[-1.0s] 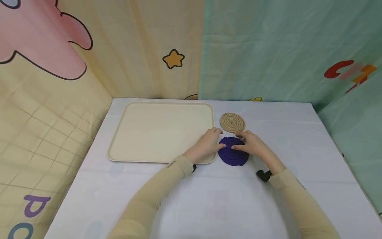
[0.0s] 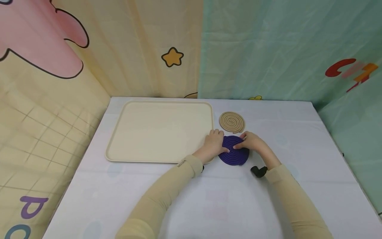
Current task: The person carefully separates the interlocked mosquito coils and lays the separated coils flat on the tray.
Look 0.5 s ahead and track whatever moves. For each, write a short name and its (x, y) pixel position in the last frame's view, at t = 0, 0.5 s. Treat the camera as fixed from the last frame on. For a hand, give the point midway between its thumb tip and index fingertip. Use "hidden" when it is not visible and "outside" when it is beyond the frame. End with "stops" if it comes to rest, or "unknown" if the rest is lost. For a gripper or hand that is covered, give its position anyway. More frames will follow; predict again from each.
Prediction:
purple mosquito coil: (233, 150) (231, 142)
purple mosquito coil: (234, 150) (232, 142)
left hand: (225, 144) (224, 134)
right hand: (236, 143) (233, 135)

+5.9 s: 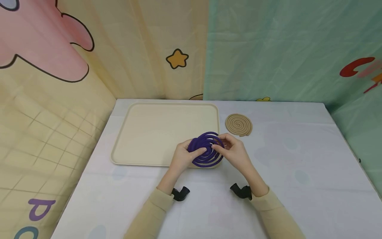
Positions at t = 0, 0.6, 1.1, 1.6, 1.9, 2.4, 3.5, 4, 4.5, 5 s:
purple mosquito coil: (204, 150) (204, 148) (204, 146) (202, 155) (202, 150) (198, 144) (203, 144) (201, 146) stops
left hand: (204, 146) (202, 144) (199, 141) (200, 142) (198, 138) (195, 135) (201, 136) stops
right hand: (212, 145) (211, 147) (211, 148) (209, 156) (213, 141) (205, 143) (209, 144) (207, 146) (205, 147) (205, 149)

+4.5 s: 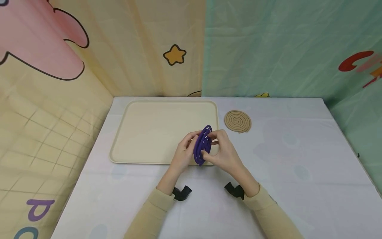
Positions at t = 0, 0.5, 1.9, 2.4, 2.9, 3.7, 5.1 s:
purple mosquito coil: (201, 145) (200, 147) (200, 154) (198, 151) (194, 148) (179, 141) (169, 144)
purple mosquito coil: (205, 145) (204, 145) (210, 150) (219, 142) (228, 135) (220, 135) (202, 142)
left hand: (199, 135) (197, 135) (193, 139) (190, 138) (185, 136) (166, 133) (172, 147)

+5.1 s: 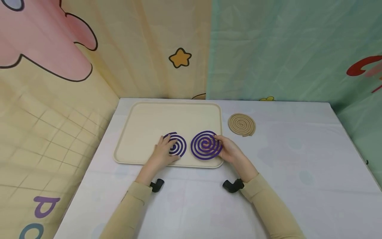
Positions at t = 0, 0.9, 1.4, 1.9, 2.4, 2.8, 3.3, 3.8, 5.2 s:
tan mosquito coil: (242, 125) (242, 125) (242, 125) (242, 125) (242, 125) (240, 125) (240, 126) (240, 128) (226, 128)
tan mosquito coil: (242, 125) (242, 125) (242, 125) (242, 125) (242, 125) (241, 125) (241, 126) (241, 128) (227, 128)
left hand: (175, 149) (171, 147) (171, 148) (171, 148) (180, 132) (220, 123) (232, 125) (234, 124) (221, 116)
right hand: (212, 137) (204, 151) (203, 151) (203, 150) (224, 126) (245, 120) (249, 122) (251, 123) (231, 123)

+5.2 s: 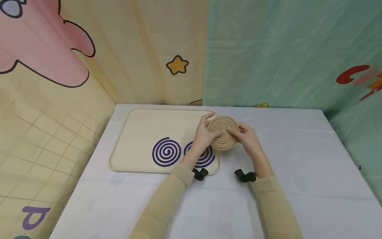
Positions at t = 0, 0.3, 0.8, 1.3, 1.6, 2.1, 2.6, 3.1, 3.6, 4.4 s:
tan mosquito coil: (223, 133) (218, 130) (212, 129) (212, 137) (208, 133) (205, 137) (208, 142) (205, 136) (209, 151) (206, 141)
tan mosquito coil: (224, 133) (219, 130) (213, 129) (214, 136) (210, 132) (208, 138) (211, 143) (207, 136) (211, 150) (209, 140)
left hand: (218, 121) (212, 122) (207, 123) (212, 132) (207, 128) (206, 133) (209, 138) (203, 134) (208, 146) (203, 137)
right hand: (228, 129) (225, 127) (218, 128) (223, 130) (219, 133) (216, 136) (217, 136) (215, 136) (214, 143) (213, 141)

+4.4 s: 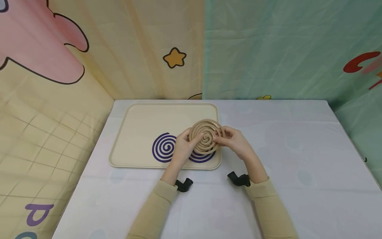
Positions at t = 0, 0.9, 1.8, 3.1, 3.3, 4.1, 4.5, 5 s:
tan mosquito coil: (205, 137) (209, 145) (203, 136) (205, 134) (205, 135) (209, 139) (204, 142) (201, 146)
tan mosquito coil: (208, 136) (211, 143) (206, 134) (209, 132) (210, 132) (218, 139) (218, 140) (223, 145)
left hand: (202, 133) (202, 132) (196, 126) (195, 127) (194, 127) (209, 130) (203, 130) (199, 134)
right hand: (213, 137) (211, 137) (209, 130) (215, 126) (217, 127) (215, 129) (214, 133) (222, 141)

